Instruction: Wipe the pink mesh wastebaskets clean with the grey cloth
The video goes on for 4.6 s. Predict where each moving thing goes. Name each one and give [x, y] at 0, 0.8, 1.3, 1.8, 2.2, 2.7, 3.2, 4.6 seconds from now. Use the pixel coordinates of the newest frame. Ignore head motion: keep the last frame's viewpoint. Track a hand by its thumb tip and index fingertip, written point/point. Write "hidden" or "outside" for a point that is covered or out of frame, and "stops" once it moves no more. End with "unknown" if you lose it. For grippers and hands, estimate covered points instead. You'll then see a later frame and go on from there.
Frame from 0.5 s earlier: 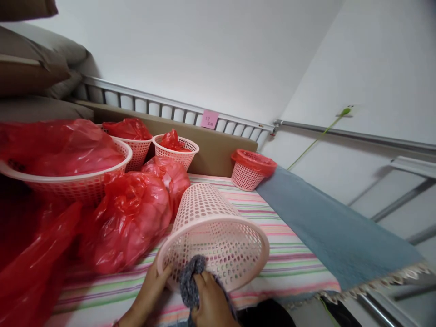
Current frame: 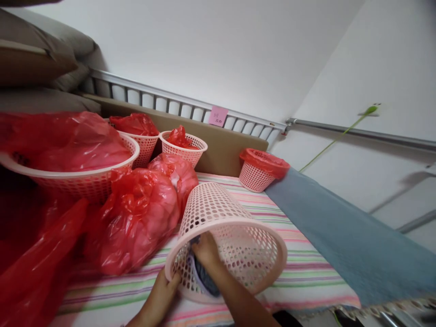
grey cloth with purple trim: [198, 286] [195, 281] [196, 274] [201, 251] [191, 280] [201, 275] [206, 261] [200, 254]

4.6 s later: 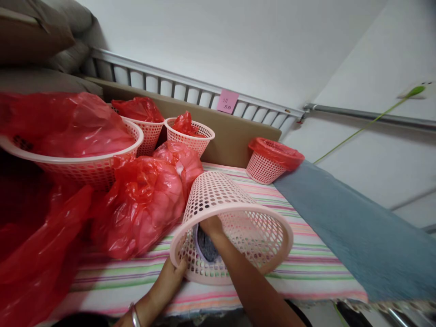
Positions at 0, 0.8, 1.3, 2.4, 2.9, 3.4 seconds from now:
pink mesh wastebasket: [225, 227] [224, 231] hidden [230, 245] [212, 244] [213, 243]
grey cloth with purple trim: [204, 243] [203, 253] [205, 246] [210, 273] [209, 267] [208, 261]
left hand: [190, 252]/[190, 236] [185, 252]/[188, 248] unknown
right hand: [200, 214]/[200, 206] [199, 225]/[198, 215] [197, 214]/[197, 208] [215, 270]/[212, 256] unknown

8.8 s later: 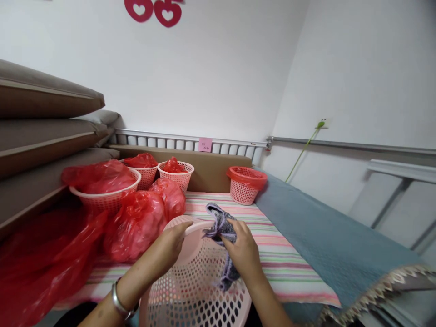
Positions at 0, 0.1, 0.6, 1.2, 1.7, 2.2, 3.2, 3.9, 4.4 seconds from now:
pink mesh wastebasket: [193, 273] [193, 273] [196, 266] [180, 261] [176, 261] [176, 262] stops
grey cloth with purple trim: [222, 236] [226, 240] [222, 229] [210, 221] [222, 241] [209, 224] [205, 221] [223, 257] [209, 230]
left hand: [186, 234]/[200, 222] [184, 235]/[199, 222] [178, 224]/[192, 217] [173, 207]/[178, 209] [158, 210]/[160, 214] [177, 206]/[179, 208] [180, 204]/[179, 204] [162, 205]/[161, 207] [178, 204]/[176, 203]
right hand: [225, 233]/[226, 220] [229, 237]/[231, 224] [222, 218]/[219, 212] [207, 212]/[209, 204] [218, 222]/[219, 218] [207, 216]/[209, 209] [205, 212]/[206, 204] [223, 235]/[223, 232] [208, 216]/[211, 212]

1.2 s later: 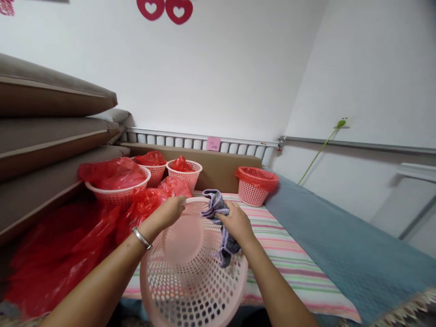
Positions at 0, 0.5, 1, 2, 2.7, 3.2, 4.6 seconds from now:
pink mesh wastebasket: [191, 260] [188, 260] [187, 261] [188, 262] [183, 265] stops
grey cloth with purple trim: [221, 222] [234, 242] [219, 225] [216, 222] [234, 259] [220, 231] [222, 236]
left hand: [184, 206]/[189, 207] [170, 208]/[171, 213] [188, 204]/[189, 207] [190, 203]/[189, 203] [173, 203]/[172, 205] [188, 202]/[187, 202] [182, 199]/[178, 200]
right hand: [218, 212]/[220, 204] [230, 223]/[230, 219] [218, 216]/[220, 209] [216, 212]/[217, 204] [234, 237]/[235, 233] [219, 216]/[221, 212] [222, 221]/[226, 217]

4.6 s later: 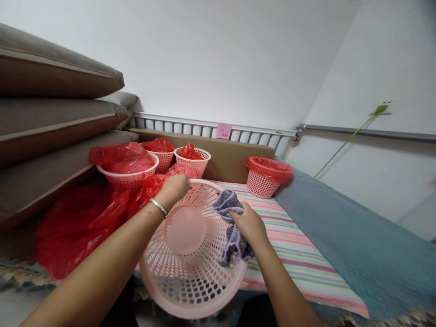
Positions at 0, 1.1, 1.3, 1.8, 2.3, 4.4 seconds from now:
pink mesh wastebasket: [191, 246] [195, 243] [192, 239] [194, 245] [190, 238] [223, 244]
grey cloth with purple trim: [232, 225] [237, 231] [235, 248] [237, 232] [231, 261] [278, 272]
left hand: [191, 186]/[187, 187] [187, 186]/[186, 188] [182, 186]/[181, 187] [192, 188]/[191, 188] [180, 186]/[177, 187] [227, 277]/[227, 245]
right hand: [232, 210]/[236, 207] [239, 215]/[241, 212] [241, 229]/[242, 226] [235, 214]/[237, 209] [237, 236]/[238, 234] [285, 271]/[283, 261]

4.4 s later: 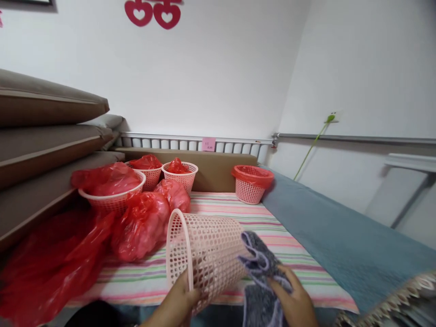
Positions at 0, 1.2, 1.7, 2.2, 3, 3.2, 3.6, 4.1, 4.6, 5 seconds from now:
grey cloth with purple trim: [262, 278] [232, 256] [240, 258] [195, 252] [237, 251] [229, 255] [193, 248] [241, 256] [216, 251] [195, 248]
right hand: [267, 275]/[266, 266] [233, 241]/[230, 233] [240, 239]/[239, 237] [195, 250]/[190, 239] [238, 230]/[239, 222] [223, 232]/[223, 227] [191, 243]/[185, 229] [245, 235]/[245, 228] [213, 236]/[210, 227] [196, 240]/[190, 227]

